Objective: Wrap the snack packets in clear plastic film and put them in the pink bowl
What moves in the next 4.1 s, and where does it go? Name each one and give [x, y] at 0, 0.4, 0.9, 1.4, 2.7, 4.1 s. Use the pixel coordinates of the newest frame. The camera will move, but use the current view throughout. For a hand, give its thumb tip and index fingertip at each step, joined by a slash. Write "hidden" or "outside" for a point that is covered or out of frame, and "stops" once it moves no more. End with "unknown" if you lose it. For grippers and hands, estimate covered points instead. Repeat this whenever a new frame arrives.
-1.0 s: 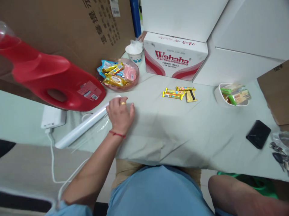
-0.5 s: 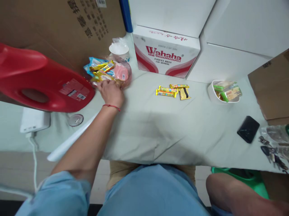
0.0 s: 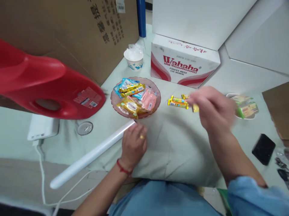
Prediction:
white paper bowl: [134, 61] [132, 59] [154, 75] [183, 144] [172, 145] hidden
bunch of crumpled plastic film: [135, 52] [134, 51] [162, 64] [188, 138] [190, 118] [193, 115]
white roll of plastic film: [93, 154] [81, 151] [86, 143] stops
left hand: [143, 135]/[148, 131] [115, 137]/[120, 131] [126, 136]/[126, 134] [173, 139]/[163, 128] [165, 148]/[156, 138] [155, 156]/[150, 152]
right hand: [185, 88]/[180, 96] [141, 68]/[137, 62] [163, 88]/[159, 88] [190, 157]/[186, 151] [191, 126]/[198, 110] unknown

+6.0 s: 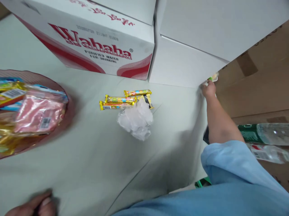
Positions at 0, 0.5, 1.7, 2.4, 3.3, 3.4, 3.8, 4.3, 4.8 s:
bunch of crumpled plastic film: [136, 119] [136, 119] [133, 121] [172, 87] [172, 94] stops
clear plastic film sheet: hidden hidden [100, 197] [95, 195] [123, 140] [119, 143] [118, 147] [118, 163] [114, 148]
right hand: [205, 86]/[206, 83] [198, 100]/[196, 99] [127, 133]/[138, 112] [170, 90]/[180, 81] [126, 144]/[134, 134] [121, 147]/[131, 137] [132, 141]/[137, 134] [132, 146]/[137, 139] [128, 142]/[135, 134]

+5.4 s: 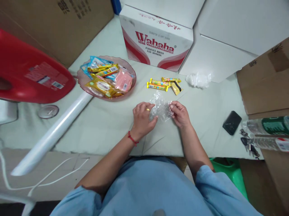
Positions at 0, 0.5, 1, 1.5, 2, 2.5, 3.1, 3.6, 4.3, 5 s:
clear plastic film sheet: [160, 107] [165, 107] [157, 107] [145, 104] [138, 126] [143, 129] [154, 115] [160, 120] [162, 125] [158, 123]
left hand: [156, 115]/[156, 108] [159, 120]/[158, 110] [135, 102]/[131, 105] [142, 109]/[136, 110] [123, 101]/[120, 105] [132, 97]/[127, 101] [137, 97]/[132, 99] [147, 111]/[148, 107] [148, 117]/[150, 106] [148, 122]/[148, 110]
right hand: [169, 106]/[169, 105] [176, 103]/[175, 103] [176, 100]/[175, 102] [153, 114]/[157, 107] [162, 108]/[163, 109] [172, 110]/[173, 113] [176, 110]/[178, 112] [176, 108]/[181, 111] [181, 112]/[179, 105] [171, 88]/[177, 83]

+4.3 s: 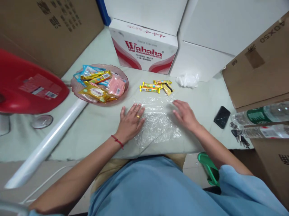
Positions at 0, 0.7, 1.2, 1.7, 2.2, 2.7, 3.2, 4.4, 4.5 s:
yellow snack packet with black stripe: [168, 89] [167, 87] [163, 106] [155, 119] stops
long yellow candy bar: [163, 82] [163, 82] [163, 82] [162, 82] [169, 83] [152, 115] [152, 116] [155, 116] [155, 116]
left hand: [143, 118]/[145, 108] [144, 123]/[143, 112] [143, 124]/[143, 109] [143, 123]/[143, 110] [143, 123]/[143, 110] [144, 123]/[142, 110] [143, 123]/[142, 110] [129, 133]/[138, 121] [128, 144]/[139, 135]
right hand: [174, 111]/[172, 104] [164, 89]/[169, 85] [163, 111]/[158, 101] [166, 89]/[165, 86] [173, 89]/[172, 87] [158, 118]/[154, 113] [155, 120]/[152, 112] [170, 138]/[168, 133] [170, 143]/[168, 137]

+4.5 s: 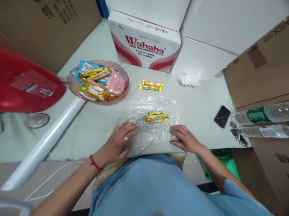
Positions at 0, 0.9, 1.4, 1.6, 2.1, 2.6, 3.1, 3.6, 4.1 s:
clear plastic film sheet: [153, 122] [151, 111] [151, 110] [148, 111] [148, 113] [149, 108] [151, 109] [151, 113] [150, 114]
left hand: [130, 143]/[140, 134] [132, 112]/[132, 115] [133, 111]/[132, 114] [127, 107]/[130, 112] [135, 108]/[132, 109] [138, 122]/[140, 118] [150, 121]/[154, 116] [149, 120]/[152, 117] [126, 112]/[131, 111]
right hand: [172, 142]/[169, 136] [166, 106]/[166, 108] [164, 103]/[163, 104] [154, 113]/[152, 114] [154, 113]/[152, 115] [154, 113]/[151, 115] [153, 101]/[152, 94] [151, 110]/[146, 109] [152, 120]/[145, 120]

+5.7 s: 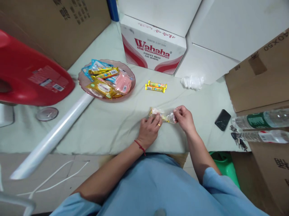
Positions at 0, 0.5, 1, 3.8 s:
clear plastic film sheet: [162, 116] [160, 112] [161, 113] [207, 86]
yellow snack packet with black stripe: [161, 118] [161, 116] [161, 114] [207, 87]
long yellow candy bar: [160, 115] [160, 113] [160, 112] [207, 86]
left hand: [157, 125]/[163, 119] [154, 133]/[157, 132] [143, 132]/[145, 128] [131, 131]/[132, 127]
right hand: [172, 109]/[175, 112] [148, 113]/[149, 114] [162, 117]/[162, 111] [211, 78]/[211, 81]

